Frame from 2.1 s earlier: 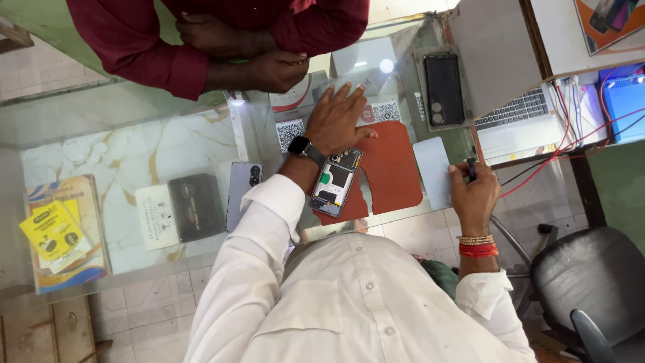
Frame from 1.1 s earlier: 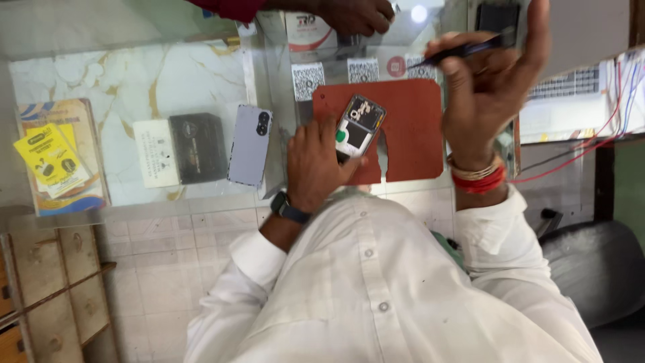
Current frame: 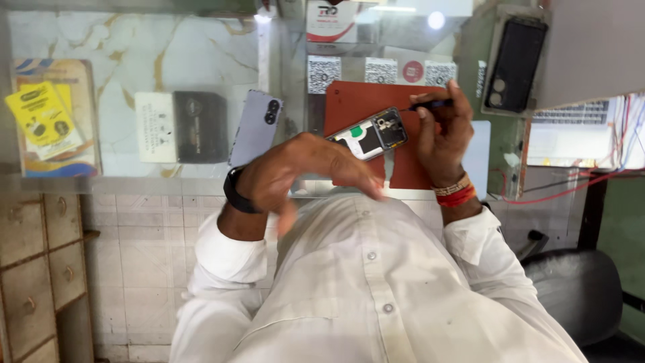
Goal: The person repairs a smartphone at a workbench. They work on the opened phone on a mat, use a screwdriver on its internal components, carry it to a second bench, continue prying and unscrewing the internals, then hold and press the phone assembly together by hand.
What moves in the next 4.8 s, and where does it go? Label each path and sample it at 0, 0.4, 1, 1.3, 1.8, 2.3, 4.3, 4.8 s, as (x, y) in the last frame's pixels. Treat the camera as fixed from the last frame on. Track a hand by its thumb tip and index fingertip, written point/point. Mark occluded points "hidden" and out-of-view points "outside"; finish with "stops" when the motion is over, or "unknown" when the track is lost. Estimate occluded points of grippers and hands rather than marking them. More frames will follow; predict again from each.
opened smartphone with exposed internals: (367, 138) (367, 138) (363, 136) (359, 133) (362, 134) (364, 134) (355, 130) (355, 130)
small dark screwdriver: (427, 105) (427, 110) (411, 100) (398, 102) (402, 101) (401, 95) (397, 92) (399, 87)
left hand: (273, 236)/(372, 190) (266, 21)/outside (347, 157)/(345, 117) (351, 148)/(347, 105) (359, 170)/(372, 122) (345, 166)/(337, 127) unknown
right hand: (423, 108)/(449, 82) (422, 113)/(447, 86) (409, 102)/(427, 77) (392, 103)/(407, 82) (404, 95)/(400, 78) (401, 97)/(403, 75) (395, 97)/(400, 70) (399, 93)/(405, 64)

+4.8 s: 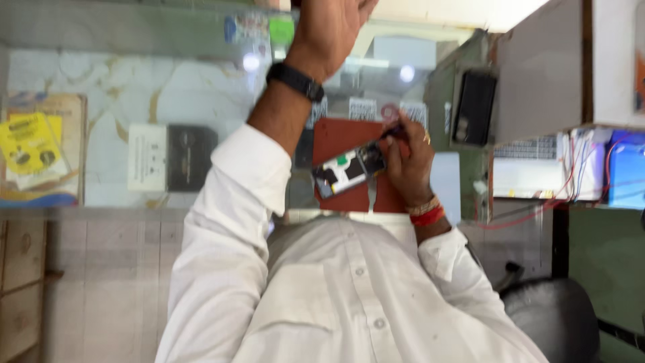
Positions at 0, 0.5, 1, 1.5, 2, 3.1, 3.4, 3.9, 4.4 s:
small dark screwdriver: (391, 132) (393, 131) (399, 130) (393, 136) (385, 138) (404, 113) (423, 110) (391, 146) (381, 147)
right hand: (390, 137)/(397, 112) (388, 136)/(400, 109) (395, 137)/(415, 108) (388, 141)/(401, 113) (380, 142)/(387, 122) (397, 123)/(418, 94) (415, 114)/(450, 84) (386, 152)/(405, 126) (378, 151)/(389, 127)

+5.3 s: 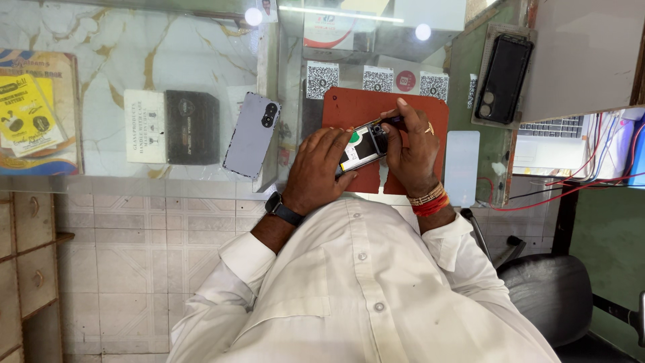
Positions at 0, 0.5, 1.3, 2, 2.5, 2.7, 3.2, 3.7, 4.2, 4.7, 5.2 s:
opened smartphone with exposed internals: (358, 147) (357, 150) (354, 149) (354, 145) (352, 145) (352, 145) (355, 133) (358, 134) (356, 133) (350, 133) (350, 135)
small dark screwdriver: (390, 120) (380, 123) (382, 115) (382, 110) (382, 113) (381, 114) (399, 102) (403, 119) (386, 121) (381, 113) (382, 116)
left hand: (353, 176)/(349, 130) (337, 190)/(321, 142) (335, 179)/(324, 138) (333, 174)/(323, 136) (332, 173)/(323, 133) (332, 172)/(324, 134) (327, 157)/(324, 120) (327, 159)/(325, 119) (327, 158)/(324, 118) (323, 157)/(317, 113) (323, 159)/(318, 118)
right hand: (386, 123)/(398, 99) (378, 125)/(378, 103) (380, 117)/(384, 90) (378, 115)/(382, 87) (379, 115)/(385, 88) (380, 116)/(385, 89) (394, 107)/(412, 76) (394, 123)/(418, 94) (384, 124)/(386, 105) (385, 115)/(380, 95) (380, 123)/(384, 96)

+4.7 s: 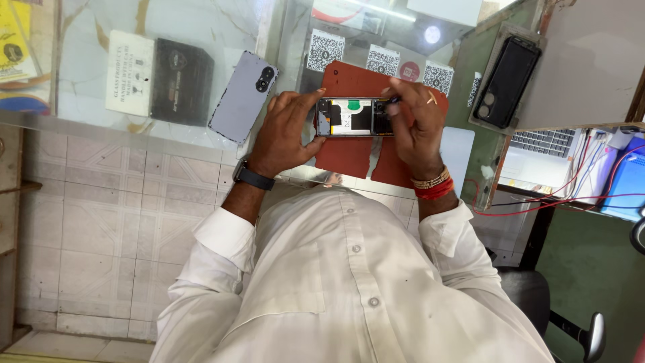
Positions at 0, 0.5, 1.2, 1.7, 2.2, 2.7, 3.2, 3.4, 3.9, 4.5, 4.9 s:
opened smartphone with exposed internals: (354, 117) (353, 120) (359, 125) (354, 129) (354, 129) (360, 129) stops
small dark screwdriver: (390, 102) (391, 105) (394, 114) (391, 121) (394, 122) (428, 127) (421, 134) (420, 133) (413, 133) (412, 132) (418, 130)
left hand: (321, 140)/(322, 91) (321, 141)/(322, 97) (327, 148)/(327, 109) (323, 150)/(319, 109) (321, 151)/(319, 110) (320, 149)/(320, 114) (320, 151)/(319, 114) (320, 151)/(319, 113) (323, 152)/(321, 113) stops
right hand: (393, 105)/(392, 82) (386, 112)/(397, 83) (394, 118)/(406, 92) (384, 121)/(396, 96) (381, 125)/(400, 96) (421, 130)/(454, 108) (414, 134)/(444, 114) (412, 134)/(441, 115) (408, 137)/(416, 121) (411, 137)/(425, 113) (415, 134)/(429, 112)

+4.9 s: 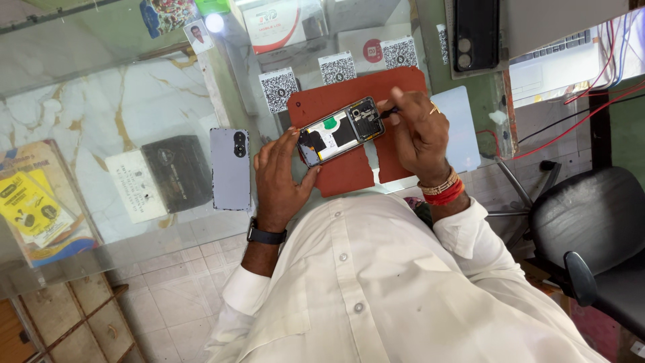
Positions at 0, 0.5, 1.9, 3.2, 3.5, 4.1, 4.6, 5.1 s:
opened smartphone with exposed internals: (340, 132) (339, 132) (339, 129) (340, 126) (346, 120) (343, 121) (340, 118) (283, 126)
small dark screwdriver: (389, 112) (387, 110) (397, 127) (372, 131) (375, 128) (368, 136) (382, 118) (501, 34)
left hand: (316, 170)/(295, 132) (316, 169)/(294, 130) (318, 166)/(296, 128) (329, 158)/(302, 117) (348, 144)/(336, 99) (339, 147)/(336, 104) (342, 141)/(333, 105) (302, 149)/(269, 118)
right hand: (390, 114)/(390, 92) (385, 118)/(384, 93) (391, 128)/(406, 102) (381, 133)/(369, 123) (379, 128)/(370, 116) (370, 137)/(371, 121) (380, 121)/(390, 98) (483, 42)/(518, 9)

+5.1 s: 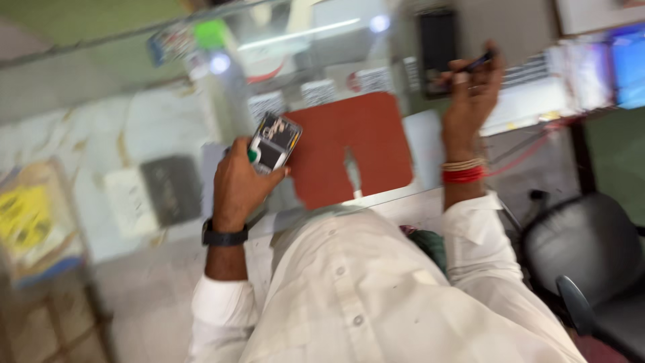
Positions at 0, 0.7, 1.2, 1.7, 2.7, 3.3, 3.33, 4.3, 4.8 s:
opened smartphone with exposed internals: (269, 149) (213, 177) (229, 174) (231, 185) (425, 158) (569, 195) (575, 196) (623, 137) (642, 91)
small dark screwdriver: (474, 65) (414, 46) (407, 111) (280, 186) (445, 170) (611, 236) (620, 234) hidden hidden
black phone case: (438, 50) (396, 18) (399, 41) (399, 41) (399, 41) (399, 41) (399, 41) hidden hidden
left hand: (288, 171)/(255, 141) (239, 186)/(195, 177) (246, 192)/(209, 175) (247, 202)/(211, 175) (422, 186)/(416, 144) (550, 209)/(571, 169) (556, 208)/(574, 171) (625, 150)/(622, 118) outside/(633, 73)
right hand: (458, 72)/(488, 43) (417, 57)/(413, 46) (391, 113)/(406, 103) (265, 193)/(263, 184) (424, 173)/(420, 171) (596, 217)/(588, 214) (606, 217)/(598, 215) outside outside

